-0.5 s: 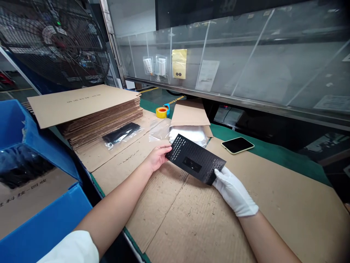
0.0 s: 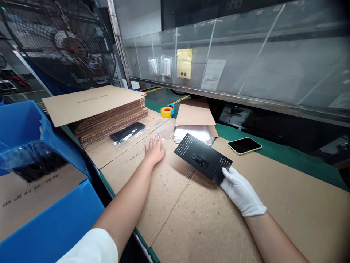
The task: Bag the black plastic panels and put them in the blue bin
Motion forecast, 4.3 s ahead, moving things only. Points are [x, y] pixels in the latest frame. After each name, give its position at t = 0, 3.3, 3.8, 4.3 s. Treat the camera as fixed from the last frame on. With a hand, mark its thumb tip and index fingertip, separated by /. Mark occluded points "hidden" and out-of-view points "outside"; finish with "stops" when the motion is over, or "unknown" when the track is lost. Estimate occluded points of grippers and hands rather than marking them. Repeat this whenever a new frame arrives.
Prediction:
black perforated plastic panel: [202, 159] hidden [214, 156] [206, 160]
clear plastic bag: [162, 130] [160, 148] [148, 172] [151, 188]
left hand: [163, 148]/[162, 136] [164, 157]/[169, 155] [143, 146]/[145, 145] [165, 204]/[169, 177]

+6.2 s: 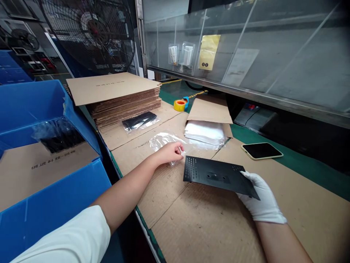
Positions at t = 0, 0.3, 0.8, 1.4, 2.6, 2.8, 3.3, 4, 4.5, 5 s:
black perforated plastic panel: [219, 176] [215, 173] [210, 174] [208, 165] [196, 178] [196, 179] [199, 173] [189, 182] [175, 221] outside
clear plastic bag: [167, 145] [168, 143] [169, 144] [169, 141] [164, 159] [167, 163] [185, 159] [183, 180] [171, 211] [146, 257]
left hand: [182, 158]/[184, 154] [179, 160]/[184, 161] [177, 159]/[186, 157] [174, 158]/[184, 156] [184, 153]/[185, 153] [191, 157]/[189, 157] [175, 154]/[174, 156] [193, 204]/[185, 207] [178, 204]/[183, 177] [156, 210]/[153, 212]
right hand: [241, 173]/[241, 168] [238, 173]/[239, 169] [234, 174]/[232, 170] [229, 172]/[226, 165] [217, 182]/[211, 174] [216, 182]/[212, 175] [212, 181]/[213, 176] [202, 189]/[202, 182] [205, 216]/[196, 193] [191, 235]/[176, 213]

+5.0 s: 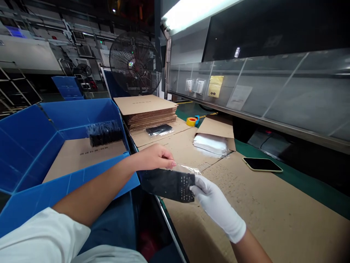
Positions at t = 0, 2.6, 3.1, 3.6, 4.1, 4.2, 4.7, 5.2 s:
black perforated plastic panel: [168, 184] [154, 127] [159, 126] stops
clear plastic bag: [168, 181] [155, 129] [159, 128] stops
black perforated plastic panel: hidden hidden hidden hidden [214, 161] [211, 155] [206, 152] [208, 152]
left hand: [174, 165]/[171, 169] [168, 179]/[171, 171] unknown
right hand: [191, 186]/[184, 174] [152, 128]/[156, 128] outside unknown

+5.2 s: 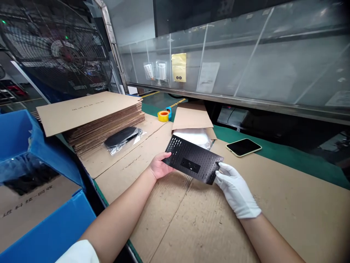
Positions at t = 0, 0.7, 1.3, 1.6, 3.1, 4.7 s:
black perforated plastic panel: [192, 159] [192, 161] [205, 148] [199, 156] [192, 202] [196, 187]
left hand: [171, 154]/[179, 152] [169, 157]/[178, 153] [166, 144]/[177, 144] [178, 155]/[175, 158] [185, 145]/[184, 147] [185, 135]/[186, 132]
right hand: [216, 171]/[219, 165] [218, 180]/[218, 164] [219, 166]/[221, 177] [218, 166]/[224, 183] [214, 186]/[205, 171] [223, 185]/[209, 165]

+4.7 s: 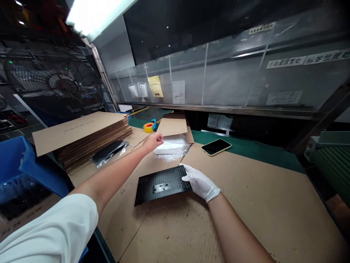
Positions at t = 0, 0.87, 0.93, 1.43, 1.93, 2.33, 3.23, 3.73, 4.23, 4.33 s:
black perforated plastic panel: [163, 185] [178, 185] [179, 185] [176, 184] [181, 184] [179, 179] [160, 180] [147, 167] [176, 159] [176, 160]
clear plastic bag: [171, 148] [166, 158] [165, 157] [161, 157] [161, 157] [161, 156] [146, 178] [146, 164] [173, 158] [174, 158]
left hand: [162, 143]/[163, 140] [158, 163]/[160, 164] [157, 164]/[160, 164] [155, 171]/[161, 168] [155, 171]/[162, 171] [160, 174]/[167, 174] [144, 169]/[145, 174] [162, 178]/[164, 172] [168, 172]/[167, 180] [169, 179]/[167, 187]

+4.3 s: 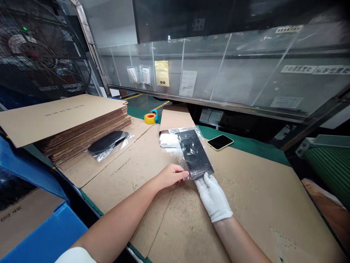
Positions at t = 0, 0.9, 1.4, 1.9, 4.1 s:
black perforated plastic panel: [195, 154] [201, 187] [159, 184] [140, 143] [126, 149]
clear plastic bag: [192, 153] [202, 181] [156, 182] [139, 143] [127, 151]
left hand: [190, 173]/[185, 180] [177, 147]/[186, 154] [205, 204]/[191, 229] [149, 223]/[150, 208] [209, 199]/[220, 170]
right hand: [204, 171]/[202, 167] [264, 153]/[259, 141] [190, 169]/[188, 163] [127, 156]/[128, 154] unknown

